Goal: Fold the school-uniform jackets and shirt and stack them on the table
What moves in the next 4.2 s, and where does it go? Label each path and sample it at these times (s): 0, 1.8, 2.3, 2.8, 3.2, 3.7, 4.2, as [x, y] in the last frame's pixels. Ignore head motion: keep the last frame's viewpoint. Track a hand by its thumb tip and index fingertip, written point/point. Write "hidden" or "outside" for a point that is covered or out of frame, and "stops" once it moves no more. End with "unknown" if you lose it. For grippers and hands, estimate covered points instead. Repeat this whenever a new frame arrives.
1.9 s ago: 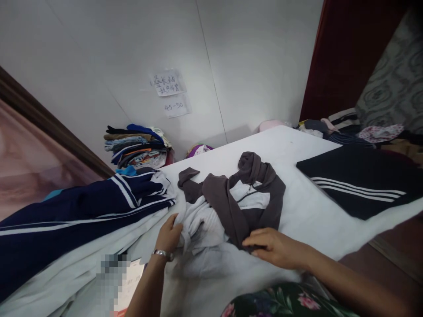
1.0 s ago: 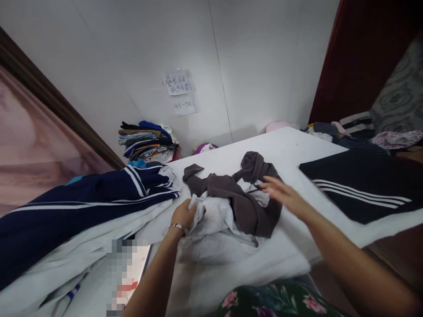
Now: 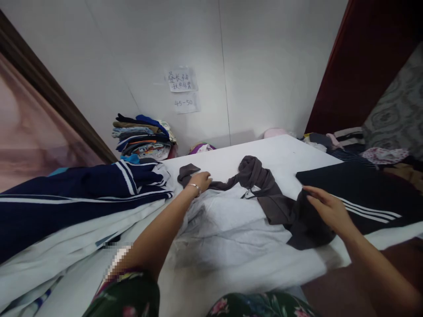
light grey hooded jacket with dark sleeves: [238, 216] hidden [230, 162] [227, 207] [228, 211] stops

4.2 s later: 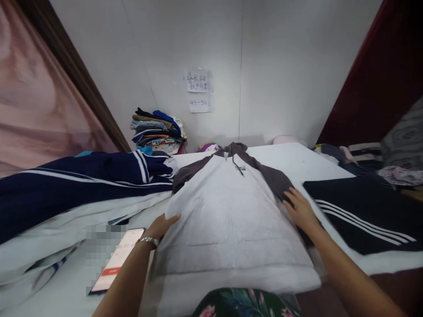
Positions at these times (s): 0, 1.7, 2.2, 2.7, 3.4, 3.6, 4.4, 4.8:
light grey hooded jacket with dark sleeves: [231, 213] [238, 215] [235, 215] [233, 213] [240, 213] [238, 212] [235, 203] [233, 214]
right hand: [284, 202]/[281, 194] [296, 209]/[298, 203] [255, 216]/[250, 204] [236, 219]/[233, 209] stops

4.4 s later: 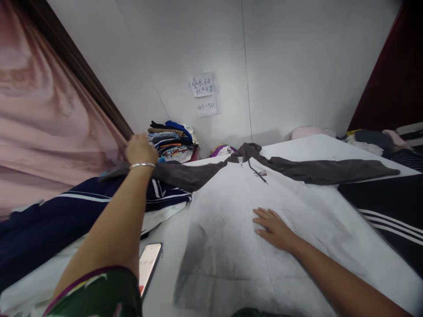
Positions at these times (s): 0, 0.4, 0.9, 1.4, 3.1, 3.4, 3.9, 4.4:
light grey hooded jacket with dark sleeves: [250, 222] [251, 228] [251, 228] [251, 228] [244, 220] [243, 219] [243, 219] [242, 216]
left hand: [157, 147]/[151, 141] [219, 207]/[215, 199] [196, 235]/[190, 228] [183, 253]/[181, 255] [213, 246]/[208, 231] [213, 247]/[207, 232] [211, 248]/[207, 232] [210, 250]/[208, 234]
right hand: [256, 231]/[251, 222] [256, 231]/[251, 222] [258, 232]/[252, 222] [260, 235]/[254, 225] [302, 170]/[309, 168] unknown

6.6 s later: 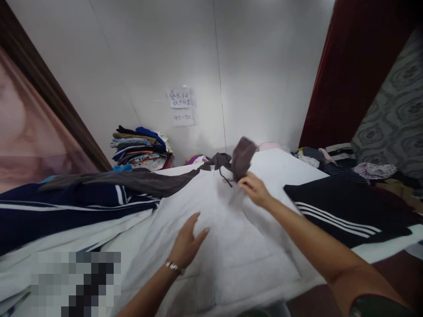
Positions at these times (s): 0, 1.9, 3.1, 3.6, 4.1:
light grey hooded jacket with dark sleeves: [217, 227] [202, 227] [203, 231] [203, 225] [203, 231]
right hand: [241, 185]/[239, 188] [229, 244]/[223, 231] [232, 189]/[237, 183] [224, 172]/[226, 167] [228, 180]/[232, 172]

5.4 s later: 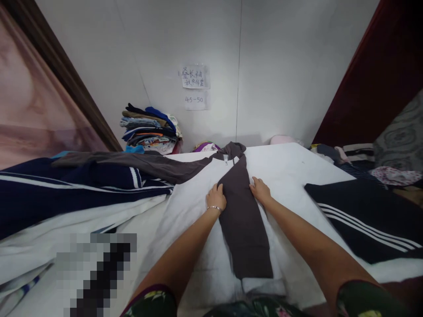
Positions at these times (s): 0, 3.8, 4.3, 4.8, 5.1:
light grey hooded jacket with dark sleeves: [221, 220] [242, 194] [243, 204] [244, 206] [237, 203]
left hand: [222, 195]/[222, 185] [170, 211]/[173, 207] [165, 238]/[170, 232] [172, 227]/[178, 218] [193, 234]/[192, 218]
right hand: [251, 185]/[251, 178] [310, 211]/[314, 207] [315, 229]/[318, 220] [307, 225]/[309, 207] [275, 224]/[272, 212]

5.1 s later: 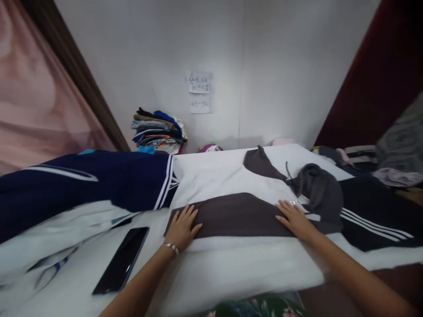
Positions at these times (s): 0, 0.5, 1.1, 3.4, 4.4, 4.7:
light grey hooded jacket with dark sleeves: [243, 198] [243, 198] [243, 198] [236, 190] [250, 200] [249, 203]
left hand: [201, 224]/[200, 210] [198, 221]/[204, 217] [205, 212]/[201, 201] [191, 167]/[188, 167] [176, 207]/[183, 205] [191, 208]/[198, 206]
right hand: [276, 217]/[274, 206] [277, 214]/[274, 204] [276, 171]/[275, 170] [273, 145]/[270, 144] [304, 196]/[303, 193] [302, 199]/[299, 199]

